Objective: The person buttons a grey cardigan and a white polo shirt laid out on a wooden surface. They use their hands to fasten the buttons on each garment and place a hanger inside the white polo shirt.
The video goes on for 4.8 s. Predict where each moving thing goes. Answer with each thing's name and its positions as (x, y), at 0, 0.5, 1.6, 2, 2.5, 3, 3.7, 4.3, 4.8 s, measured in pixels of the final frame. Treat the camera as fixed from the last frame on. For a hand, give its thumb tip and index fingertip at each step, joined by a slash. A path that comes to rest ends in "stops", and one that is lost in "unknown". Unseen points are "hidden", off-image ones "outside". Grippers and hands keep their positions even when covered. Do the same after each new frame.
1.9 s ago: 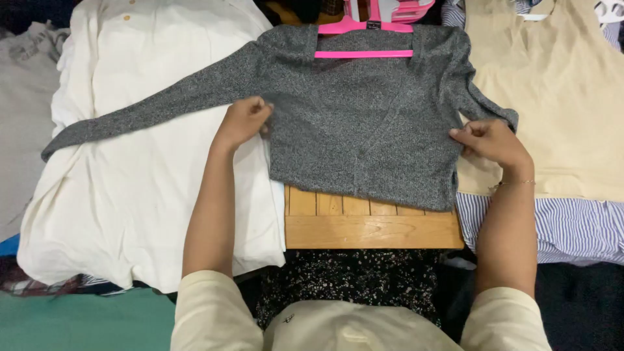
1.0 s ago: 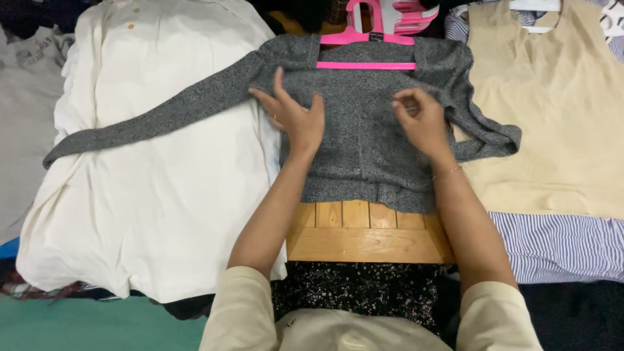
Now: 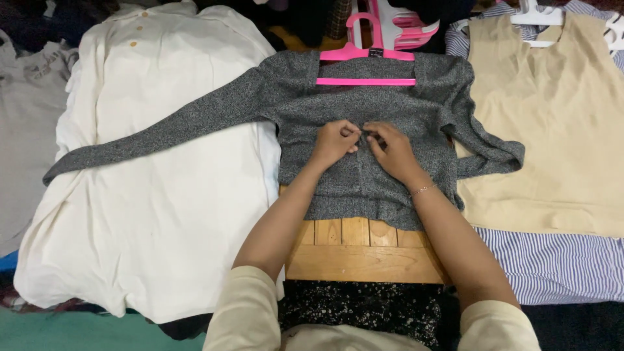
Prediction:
left hand: (359, 136)/(359, 133) (354, 134)/(357, 129) (281, 134)/(275, 134) (298, 146)/(288, 146) (258, 88)/(241, 81) (314, 84)/(286, 70) (357, 108)/(359, 96) (359, 98)/(347, 93) (358, 98)/(357, 93)
right hand: (371, 136)/(363, 129) (371, 137)/(371, 133) (440, 150)/(449, 152) (433, 147)/(439, 149) (502, 93)/(506, 99) (424, 79)/(434, 60) (364, 110)/(373, 94) (358, 122)/(355, 121) (367, 107)/(365, 99)

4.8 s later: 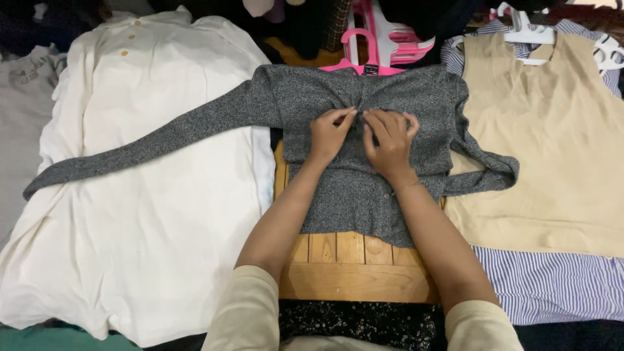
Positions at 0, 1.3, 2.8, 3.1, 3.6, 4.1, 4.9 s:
left hand: (356, 113)/(355, 107) (358, 117)/(356, 112) (366, 138)/(363, 137) (364, 137)/(364, 135) (373, 141)/(366, 133) (368, 136)/(367, 133) (364, 138)/(359, 128)
right hand: (366, 122)/(363, 115) (373, 117)/(373, 117) (388, 133)/(385, 130) (373, 141)/(375, 137) (372, 142)/(374, 140) (378, 140)/(381, 130) (377, 135)/(377, 133)

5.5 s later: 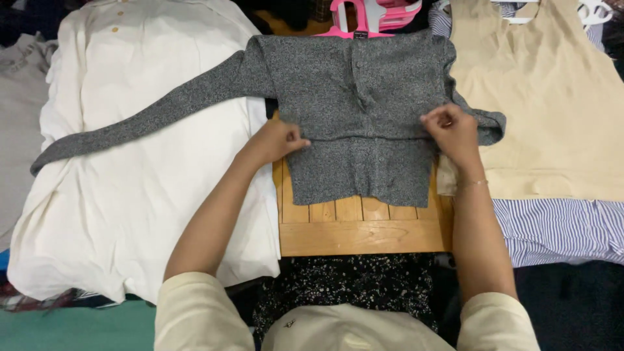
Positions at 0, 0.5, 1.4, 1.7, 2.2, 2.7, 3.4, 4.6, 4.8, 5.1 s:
grey knit cardigan: (359, 115) (356, 123) (361, 142) (361, 141) (361, 137) stops
left hand: (307, 147)/(295, 147) (302, 185)/(302, 181) (352, 156)/(352, 158) (358, 132)/(360, 127) (366, 144)/(359, 128) (361, 146)/(356, 123) (361, 145)/(355, 124) (342, 132)/(340, 117) (357, 139)/(347, 128) (371, 156)/(361, 141)
right hand: (422, 117)/(426, 115) (417, 182)/(415, 177) (391, 155)/(389, 149) (368, 141)/(372, 137) (368, 149)/(363, 140) (368, 148)/(369, 140) (371, 146)/(369, 137) (374, 169)/(371, 163) (370, 165)/(372, 150) (366, 168)/(377, 150)

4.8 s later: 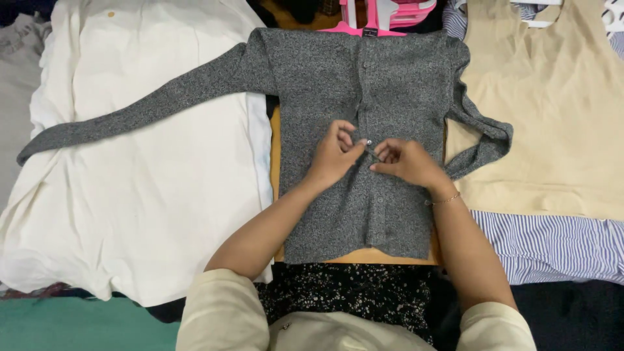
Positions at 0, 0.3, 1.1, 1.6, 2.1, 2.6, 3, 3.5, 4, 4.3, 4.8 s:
left hand: (360, 144)/(350, 130) (373, 161)/(364, 145) (366, 164)/(366, 135) (349, 151)/(352, 126) (346, 137)/(344, 120) (367, 168)/(366, 141) (361, 165)/(367, 141) (363, 165)/(365, 142) (348, 146)/(353, 143) (346, 144)/(352, 140) (365, 162)/(366, 144)
right hand: (373, 171)/(375, 155) (368, 174)/(380, 156) (373, 162)/(378, 146) (384, 154)/(391, 138) (372, 183)/(372, 166) (370, 176)/(376, 155) (370, 171)/(377, 155) (372, 166)/(375, 153) (373, 167)/(370, 161) (359, 182)/(361, 173) (367, 169)/(365, 159)

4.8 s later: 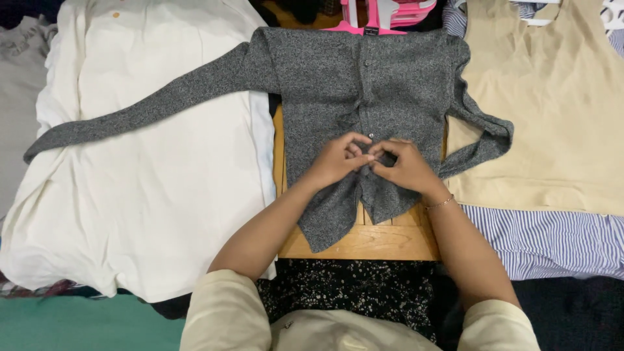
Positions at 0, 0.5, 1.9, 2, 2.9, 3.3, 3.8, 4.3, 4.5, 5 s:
right hand: (370, 165)/(368, 155) (371, 166)/(367, 153) (373, 159)/(375, 154) (383, 147)/(384, 143) (373, 178)/(373, 167) (368, 169)/(368, 159) (368, 170)/(367, 159) (368, 168)/(369, 159) (367, 167)/(369, 161) (367, 163)/(371, 155)

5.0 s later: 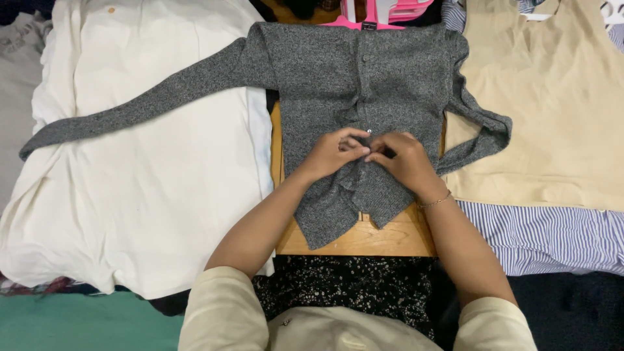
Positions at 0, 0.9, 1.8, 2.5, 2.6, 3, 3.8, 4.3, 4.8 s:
left hand: (367, 152)/(368, 134) (359, 148)/(366, 130) (362, 156)/(367, 123) (357, 140)/(355, 149) (356, 140)/(354, 143) (353, 145)/(356, 131) (359, 146)/(358, 136) (361, 148)/(370, 132) (357, 147)/(372, 126)
right hand: (365, 159)/(368, 151) (366, 158)/(367, 156) (369, 154)/(370, 153) (380, 145)/(374, 141) (378, 150)/(373, 147) (371, 157)/(367, 154) (369, 152)/(368, 149) stops

